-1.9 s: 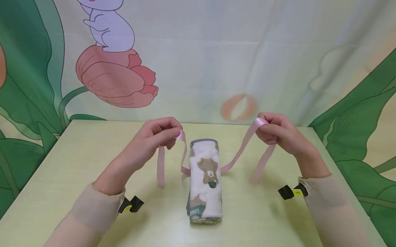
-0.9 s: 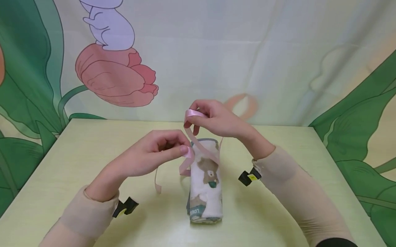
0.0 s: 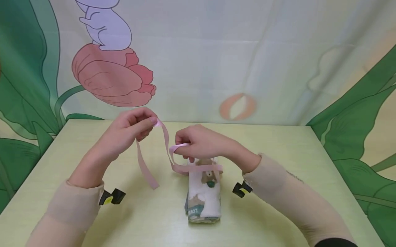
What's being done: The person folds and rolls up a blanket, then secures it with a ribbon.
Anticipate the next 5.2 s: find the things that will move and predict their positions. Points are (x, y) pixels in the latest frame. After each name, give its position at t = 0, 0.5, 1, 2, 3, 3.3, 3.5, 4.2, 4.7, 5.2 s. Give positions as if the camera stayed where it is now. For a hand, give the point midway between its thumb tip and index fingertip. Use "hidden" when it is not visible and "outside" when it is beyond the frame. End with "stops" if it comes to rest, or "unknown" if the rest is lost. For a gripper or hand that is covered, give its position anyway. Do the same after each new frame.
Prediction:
pink satin ribbon: (198, 168) (159, 182) (193, 173) (192, 172) (189, 173) (190, 173) (190, 173) (198, 170) (203, 170) (203, 170)
left hand: (158, 123) (156, 121) (158, 123) (157, 122) (164, 127) (172, 132) (173, 134) (164, 157) (159, 172) (164, 181)
right hand: (175, 150) (158, 176) (206, 164) (201, 174) (173, 139) (172, 143) (177, 143) (212, 151) (228, 172) (238, 177)

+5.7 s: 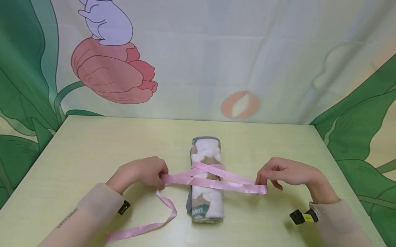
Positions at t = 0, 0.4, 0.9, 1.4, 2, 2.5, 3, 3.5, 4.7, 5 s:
left hand: (161, 178) (153, 169) (138, 166) (121, 164) (108, 160) (108, 165) unknown
right hand: (249, 176) (259, 172) (265, 177) (268, 172) (272, 159) (278, 154) (258, 158) (216, 160) (207, 166) (205, 165)

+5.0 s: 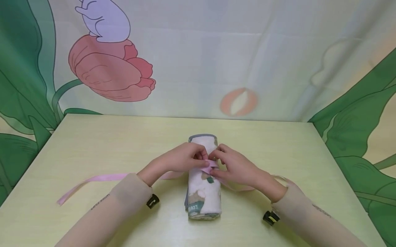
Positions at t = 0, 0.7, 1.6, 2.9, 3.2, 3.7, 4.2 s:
left hand: (202, 159) (203, 160) (203, 157) (194, 159) (196, 157) (198, 156) (191, 164)

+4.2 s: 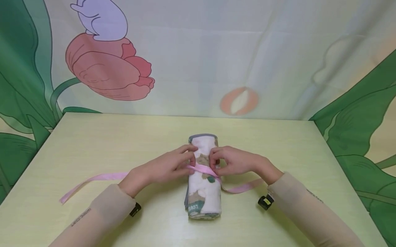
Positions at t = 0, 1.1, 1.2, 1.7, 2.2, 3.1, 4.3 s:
left hand: (190, 164) (195, 157) stops
right hand: (209, 165) (206, 171) (206, 171) (207, 173) (208, 170) (208, 160) (228, 143)

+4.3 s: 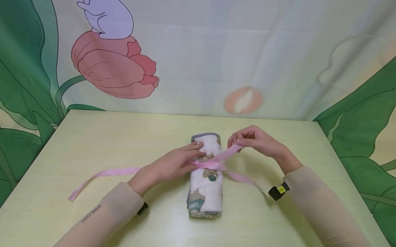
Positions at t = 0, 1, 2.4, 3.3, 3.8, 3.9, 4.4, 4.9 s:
left hand: (197, 157) (190, 159) (171, 166) (173, 170) (179, 169) (178, 168) (164, 167) (162, 163)
right hand: (231, 143) (264, 144) (218, 167) (231, 156) (238, 152) (239, 152) (244, 157) (254, 161)

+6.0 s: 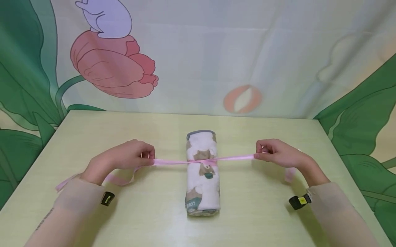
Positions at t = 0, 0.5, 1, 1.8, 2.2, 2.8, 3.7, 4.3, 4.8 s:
pink satin ribbon: (204, 161) (204, 161) (203, 161) (204, 160) (204, 160) (204, 160) (204, 159) (188, 158) (193, 157)
left hand: (153, 159) (147, 160) (143, 160) (151, 162) (167, 156) (181, 160) (165, 163) (177, 156) (165, 154)
right hand: (247, 154) (251, 155) (257, 156) (246, 157) (228, 154) (214, 160) (219, 154) (187, 153) (194, 154)

